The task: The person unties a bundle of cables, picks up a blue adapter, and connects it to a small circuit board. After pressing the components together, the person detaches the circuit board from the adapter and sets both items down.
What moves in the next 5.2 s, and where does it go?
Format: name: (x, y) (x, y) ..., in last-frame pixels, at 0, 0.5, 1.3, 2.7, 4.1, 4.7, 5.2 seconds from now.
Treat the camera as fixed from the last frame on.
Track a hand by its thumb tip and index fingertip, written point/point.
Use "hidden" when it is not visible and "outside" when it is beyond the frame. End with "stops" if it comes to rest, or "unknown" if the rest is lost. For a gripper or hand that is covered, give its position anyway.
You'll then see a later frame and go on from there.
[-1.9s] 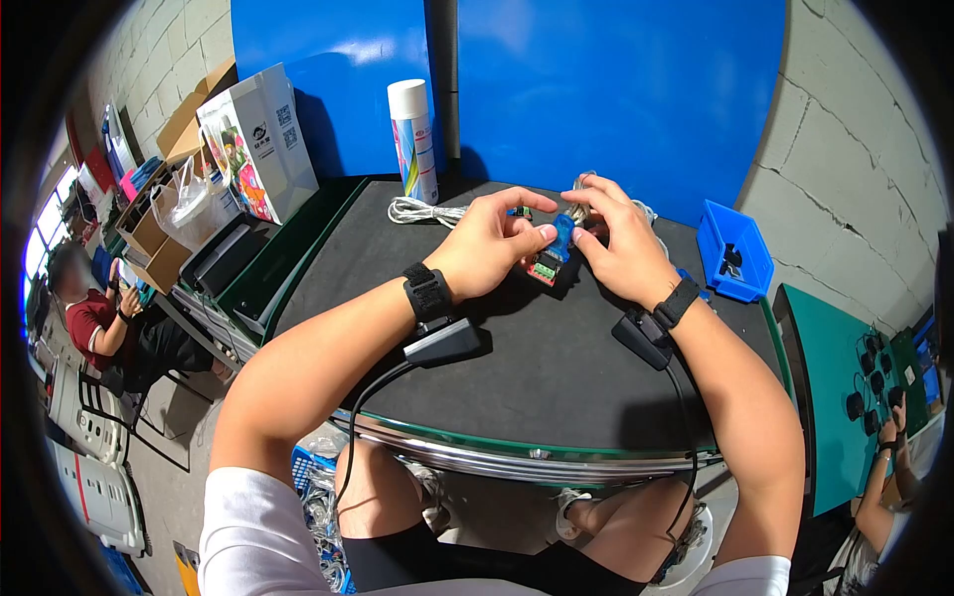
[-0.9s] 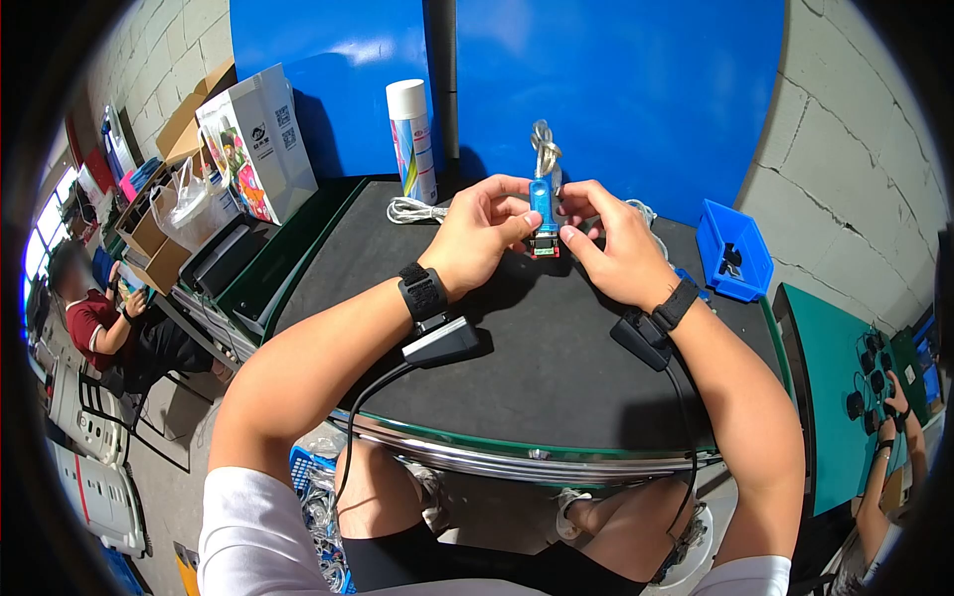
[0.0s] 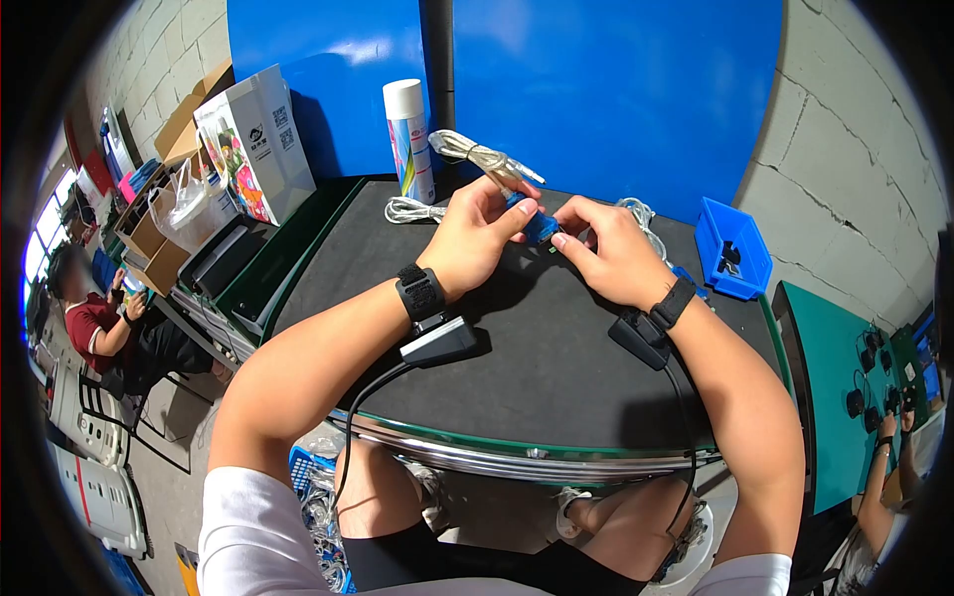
small circuit board with green terminal block: (555, 244) (567, 240) (588, 234) (562, 240) (544, 258) stops
left hand: (536, 202)/(538, 194) (540, 219)/(546, 185) (532, 201)/(533, 192) (524, 184)/(523, 182) (535, 210)/(516, 188) stops
right hand: (556, 240)/(560, 231) (556, 247)/(573, 234) (568, 247)/(594, 234) (560, 233)/(561, 221) (548, 244)/(551, 245) (543, 263)/(558, 263) (544, 263)/(566, 261)

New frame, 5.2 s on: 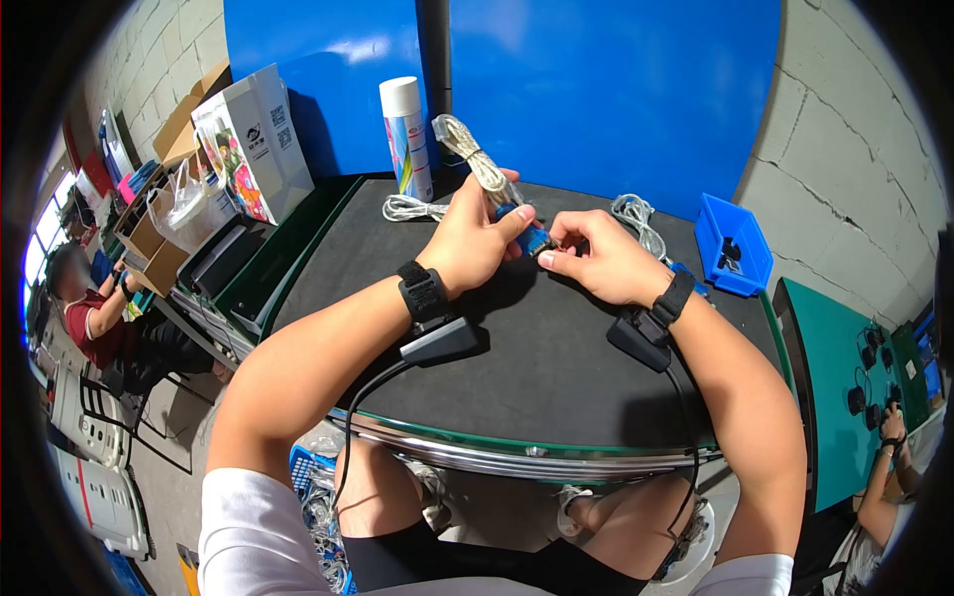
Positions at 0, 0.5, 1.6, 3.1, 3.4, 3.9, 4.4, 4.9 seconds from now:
blue adapter with bundled silver cable: (529, 235) (527, 241) (525, 234) (524, 235) (524, 230) (524, 231) (506, 209) (508, 228)
small circuit board with green terminal block: (546, 252) (544, 255) (546, 245) (548, 243) (547, 238) (543, 242) (547, 239) (547, 232)
left hand: (532, 209)/(517, 182) (531, 215)/(522, 185) (526, 205)/(515, 186) (523, 207)/(511, 188) (524, 199)/(514, 179) (517, 203)/(510, 180) (507, 181)/(496, 168) (515, 196)/(503, 186)
right hand: (542, 260)/(564, 258) (540, 264)/(566, 259) (541, 254)/(561, 248) (545, 256)/(565, 249) (543, 251)/(561, 245) (539, 253)/(555, 247) (552, 250)/(551, 237) (552, 237)/(548, 226)

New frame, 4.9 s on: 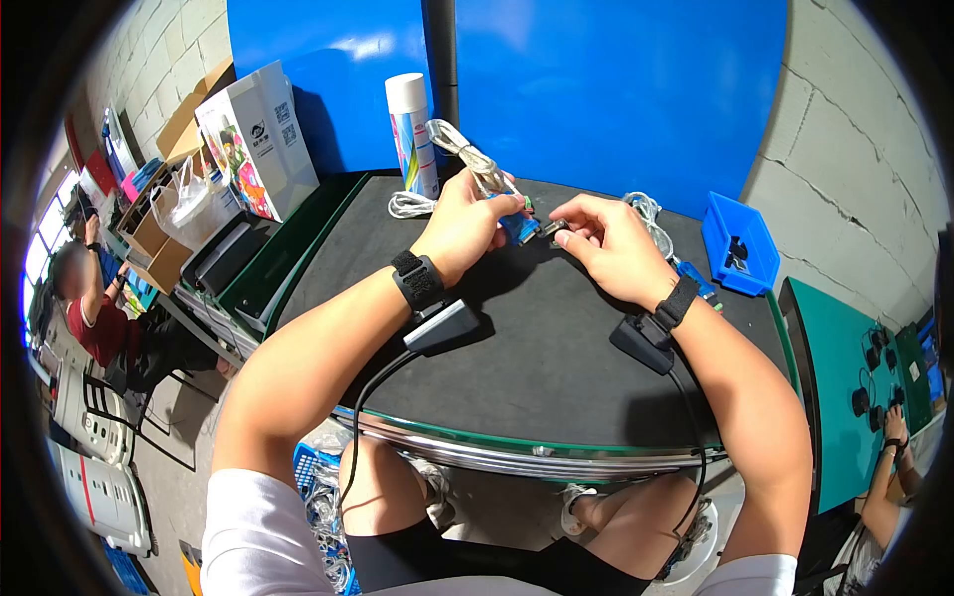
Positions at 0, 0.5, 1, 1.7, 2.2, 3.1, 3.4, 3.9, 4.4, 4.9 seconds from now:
left hand: (523, 193)/(511, 183) (523, 187)/(519, 201) (518, 182)/(522, 208) (522, 191)/(516, 222) (519, 203)/(523, 223) (519, 205)/(523, 220) (519, 207)/(516, 214) (524, 204)/(502, 189) (523, 204)/(499, 181) (519, 202)/(502, 188)

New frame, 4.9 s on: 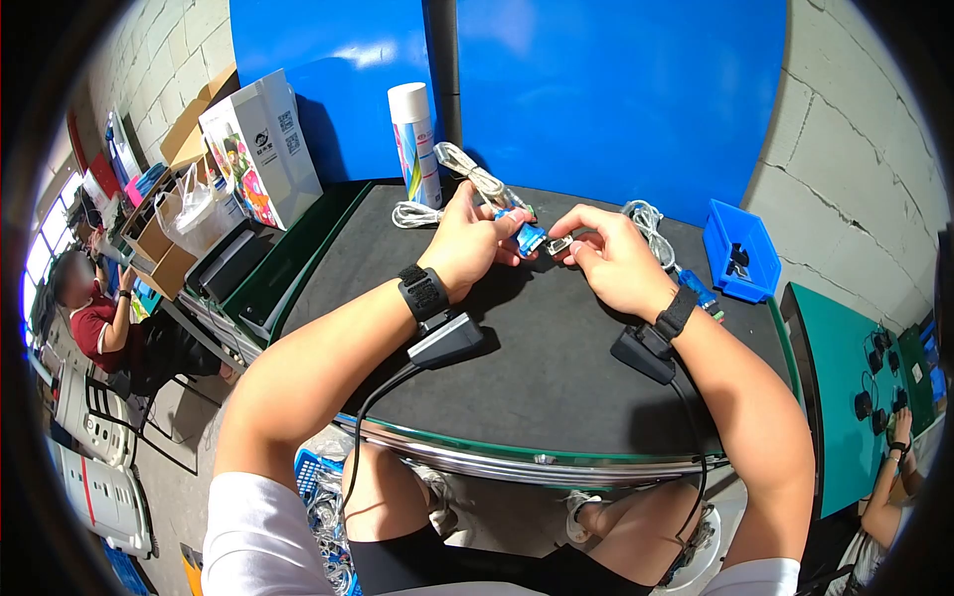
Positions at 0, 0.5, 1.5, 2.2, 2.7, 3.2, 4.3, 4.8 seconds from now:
left hand: (521, 212)/(504, 198) (527, 213)/(511, 200) (530, 196)/(514, 184) (518, 198)/(511, 199) (521, 202)/(520, 186) (522, 204)/(524, 183) (505, 209)/(503, 187) (504, 211)/(500, 187)
right hand: (573, 244)/(555, 239) (573, 249)/(560, 240) (552, 251)/(562, 249) (561, 249)/(566, 245) (562, 249)/(566, 245) (562, 249)/(567, 246) (570, 243)/(566, 226) (571, 242)/(563, 225)

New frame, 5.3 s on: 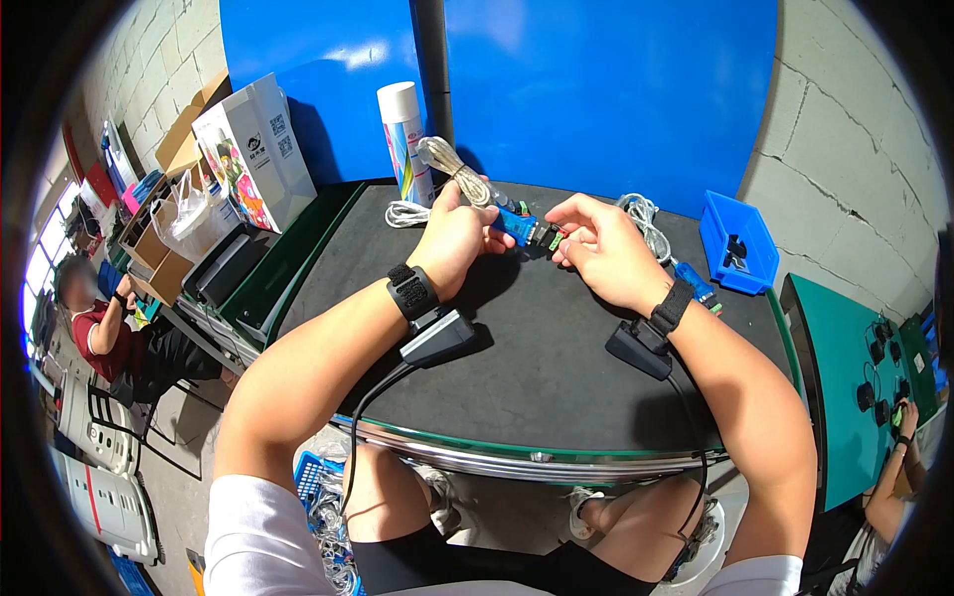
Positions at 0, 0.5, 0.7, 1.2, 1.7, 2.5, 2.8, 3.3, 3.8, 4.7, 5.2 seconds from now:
blue adapter with bundled silver cable: (511, 225) (513, 226) (514, 224) (513, 230) (510, 234) stops
small circuit board with green terminal block: (549, 238) (548, 238) (553, 238) (563, 278) (559, 269) (557, 241) (560, 244) (556, 253) (557, 248) (551, 251) (547, 254)
left hand: (494, 207)/(492, 184) (496, 208)/(494, 185) (496, 207)/(495, 183) (493, 212)/(499, 188) (488, 214)/(497, 188) (485, 213)/(499, 195) (486, 214)/(500, 196) (489, 220)/(498, 209) stops
right hand: (571, 242)/(551, 223) (559, 248)/(547, 226) (565, 244)/(558, 231) (566, 249)/(560, 247) (542, 277)/(569, 261) (545, 248)/(558, 238) (553, 261)/(555, 235) (562, 268)/(546, 248) (568, 255)/(549, 237) (563, 259)/(547, 237) (557, 263)/(547, 239)

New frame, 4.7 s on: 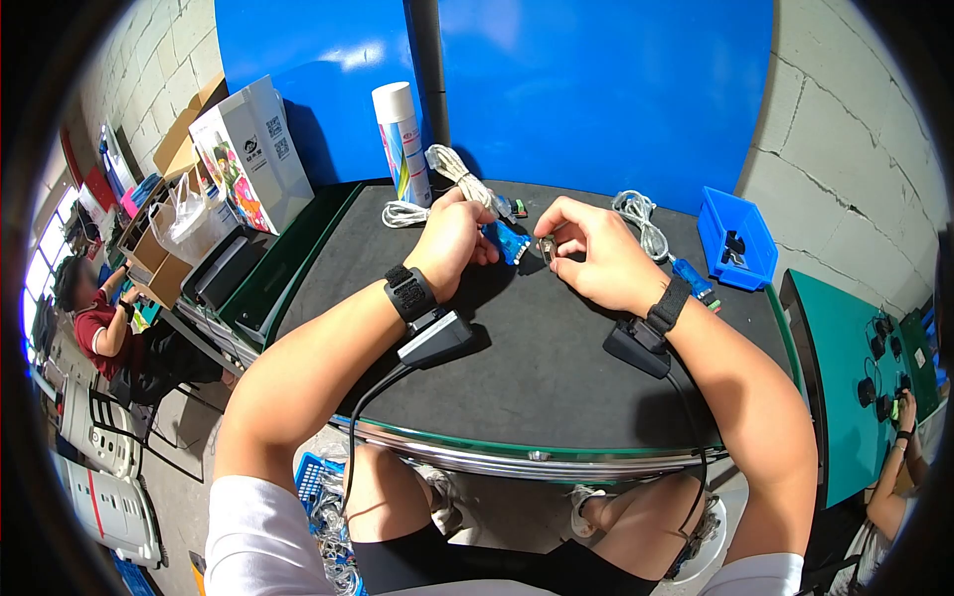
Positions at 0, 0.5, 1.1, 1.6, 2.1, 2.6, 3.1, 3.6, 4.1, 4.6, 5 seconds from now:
blue adapter with bundled silver cable: (505, 238) (506, 237) (507, 236) (511, 235) (512, 233) (515, 229) (528, 233) (536, 241) (542, 233) stops
small circuit board with green terminal block: (547, 249) (543, 252) (538, 254) (539, 253) (540, 252) (543, 250) (541, 258) (538, 266) stops
left hand: (484, 212)/(492, 208) (481, 216)/(497, 204) (483, 213)/(498, 202) (491, 213)/(499, 201) (492, 213)/(498, 201) (497, 207)/(497, 194) (530, 210)/(529, 176) (542, 223)/(545, 215) (545, 229)/(550, 218) (547, 229)/(557, 212) (548, 224)/(558, 208)
right hand: (559, 257)/(544, 235) (554, 261)/(543, 237) (539, 269)/(546, 242) (537, 264)/(551, 240) (542, 258)/(556, 242) (546, 252)/(558, 241) (546, 258)/(557, 233) (544, 267)/(552, 252) (541, 244)/(538, 229) stops

